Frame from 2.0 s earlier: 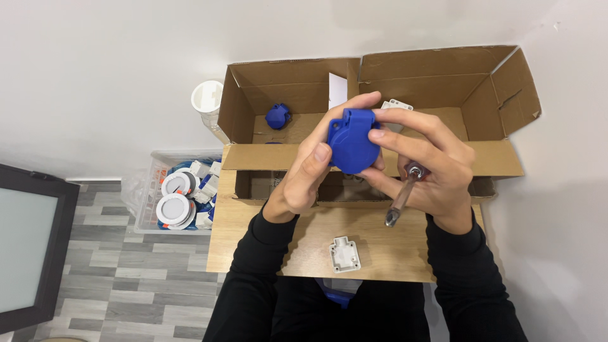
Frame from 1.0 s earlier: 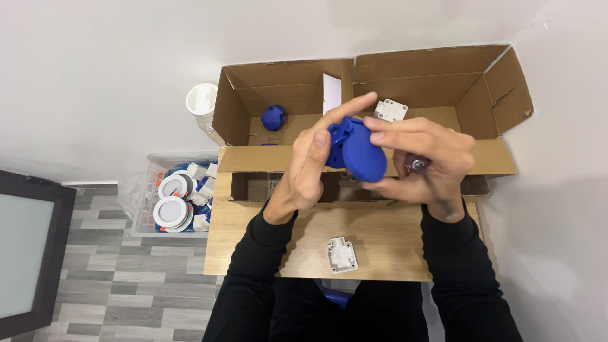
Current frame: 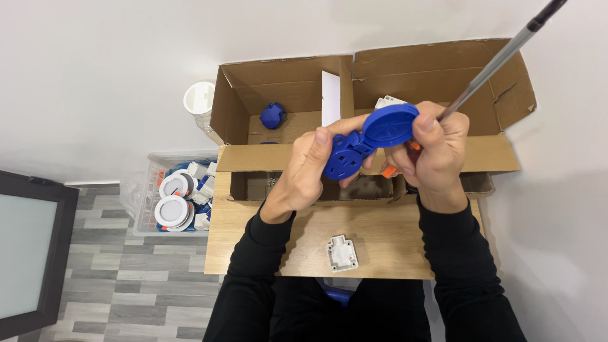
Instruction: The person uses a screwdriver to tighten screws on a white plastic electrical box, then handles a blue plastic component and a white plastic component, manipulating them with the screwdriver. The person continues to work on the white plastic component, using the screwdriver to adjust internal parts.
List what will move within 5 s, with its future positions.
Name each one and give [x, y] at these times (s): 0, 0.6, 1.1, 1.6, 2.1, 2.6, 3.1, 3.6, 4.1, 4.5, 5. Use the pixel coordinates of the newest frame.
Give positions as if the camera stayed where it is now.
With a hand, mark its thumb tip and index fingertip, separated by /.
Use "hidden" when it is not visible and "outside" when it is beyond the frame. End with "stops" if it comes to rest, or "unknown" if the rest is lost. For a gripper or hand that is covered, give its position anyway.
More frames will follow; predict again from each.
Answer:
blue socket with hinged lid: [355, 149] [346, 149] [349, 152] [345, 158] [344, 156] [343, 142] [354, 147] [356, 146] [353, 137] [359, 135] [351, 138]
orange screwdriver handle: [401, 160] [414, 151] [414, 162] [415, 171] [412, 169] [422, 168] [423, 161] [424, 160] [426, 162] [425, 158] [423, 157]
metal screwdriver shaft: [502, 59] [484, 105] [440, 171] [432, 199] [425, 201] [468, 176] [454, 151] [451, 151] [458, 170] [448, 145] [448, 150]
left hand: [324, 130]/[380, 119] [314, 132]/[373, 106] [317, 139]/[368, 94] [319, 152]/[365, 104] [322, 154]/[362, 104] [354, 164]/[344, 90] [364, 160]/[354, 111] [361, 162]/[352, 109] [338, 152]/[342, 104] [351, 160]/[349, 113] [346, 158]/[340, 104]
right hand: [429, 114]/[407, 138] [406, 155]/[386, 127] [352, 183]/[375, 129] [348, 185]/[376, 138] [345, 180]/[373, 141] [377, 166]/[385, 121] [384, 145]/[384, 111] [385, 141]/[386, 117] [378, 148]/[386, 115] [387, 141]/[391, 105] [378, 148]/[383, 129]

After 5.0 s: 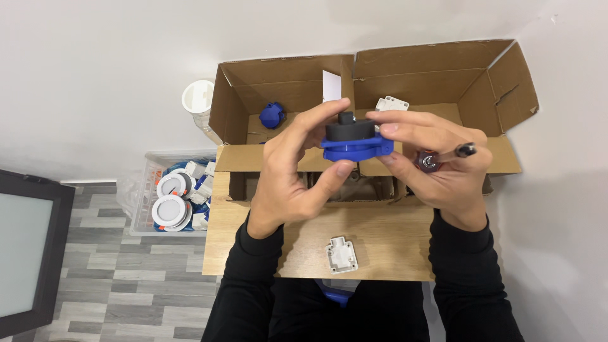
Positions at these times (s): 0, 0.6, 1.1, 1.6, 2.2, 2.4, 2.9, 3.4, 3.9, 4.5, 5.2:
blue socket with hinged lid: [354, 141] [355, 144] [350, 147] [295, 123] [246, 86] [248, 104] [255, 123] [258, 129] [262, 135] stops
white plastic electrical box: [342, 255] [342, 255] [342, 255] [342, 255] [342, 255] [332, 261] [338, 264] [356, 170] [367, 160] [375, 170] [376, 171]
orange screwdriver handle: [427, 161] [422, 161] [421, 162] [421, 162] [411, 215] [389, 228] [391, 228] [417, 184] [423, 184] [426, 194] [427, 192]
metal screwdriver shaft: [453, 154] [425, 163] [421, 163] [420, 163] [307, 263] [314, 267] [313, 269] [367, 193] [378, 226] [381, 250] [383, 247]
left hand: [349, 161]/[343, 106] [346, 158]/[347, 124] [362, 171]/[348, 106] [318, 140]/[294, 80] [259, 99]/[240, 64] [252, 121]/[247, 89] [249, 136]/[248, 111] [315, 130]/[310, 101] [371, 195]/[372, 112] [348, 177]/[374, 125] [351, 180]/[371, 127]
right hand: [381, 151]/[387, 131] [385, 146]/[385, 112] [377, 145]/[377, 131] [369, 149]/[376, 130] [339, 269]/[334, 237] [346, 274]/[339, 248] [352, 272]/[344, 253] [376, 193]/[371, 152] [358, 192]/[384, 143] [354, 198]/[393, 145] [353, 197]/[397, 142]

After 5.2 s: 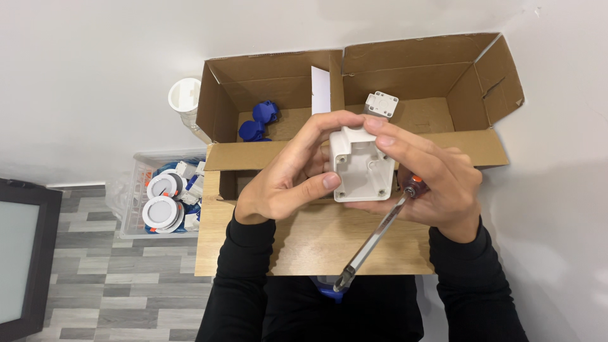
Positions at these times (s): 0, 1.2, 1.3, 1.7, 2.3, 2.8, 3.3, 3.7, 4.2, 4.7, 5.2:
white plastic electrical box: [362, 165] [356, 213] [346, 237] [334, 263] [334, 261] [333, 260] [333, 258] [340, 260] stops
orange screwdriver handle: [414, 185] [455, 190] [444, 211] [401, 283] [352, 316] [337, 313] [304, 260] [311, 260] stops
metal screwdriver shaft: [371, 242] [579, 175] [563, 198] [466, 241] [436, 305] [416, 311] [392, 289] [358, 291] [348, 288] [347, 287] [342, 286]
left hand: [338, 176]/[357, 121] [351, 243]/[362, 185] [351, 259]/[360, 208] [353, 269]/[331, 240] [354, 281]/[321, 241] [349, 317]/[346, 298] [334, 280]/[316, 230] [340, 269]/[325, 234] stops
right hand: [341, 193]/[383, 136] [561, 183]/[445, 167] [541, 207]/[441, 187] [430, 249]/[401, 262] [395, 309]/[384, 306] [370, 318]/[369, 313] [364, 282]/[365, 272] [334, 269]/[338, 270] [331, 265]/[331, 264] [328, 264]/[329, 263] [325, 264]/[327, 263]

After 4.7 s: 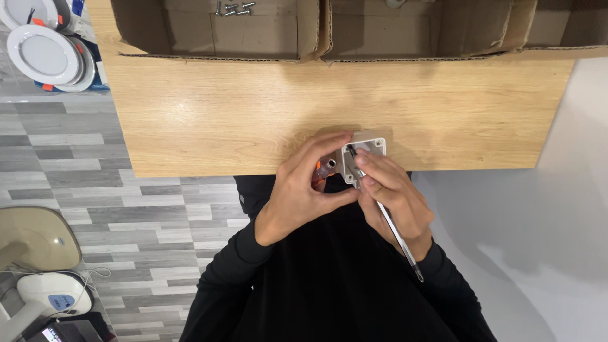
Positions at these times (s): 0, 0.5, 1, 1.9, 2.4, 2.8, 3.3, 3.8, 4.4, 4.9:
right hand: [355, 176]/[359, 176] [354, 180]/[357, 180] [356, 179]/[357, 183] [357, 183]/[356, 189] [357, 184]/[355, 193] [359, 183]/[359, 192] stops

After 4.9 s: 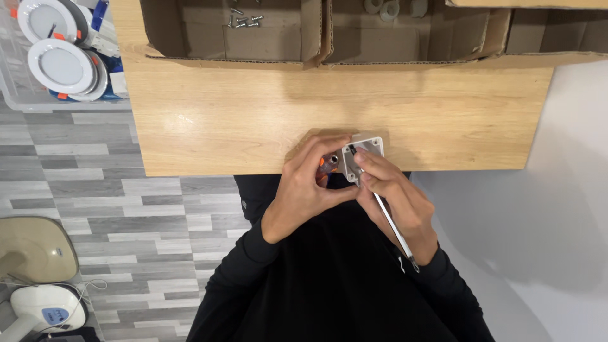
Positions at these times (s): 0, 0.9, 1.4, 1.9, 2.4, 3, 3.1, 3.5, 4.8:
metal screwdriver shaft: [385, 210] [381, 214] [377, 217] [377, 215] [379, 216] [381, 217] [384, 216] [398, 217] [412, 204]
right hand: [360, 175]/[361, 181] [355, 175]/[358, 183] [356, 178]/[355, 187] [357, 177]/[357, 186] [356, 181]/[359, 188] [355, 182]/[359, 188] [359, 181]/[361, 188] [371, 183]/[374, 184] [368, 171]/[377, 170]

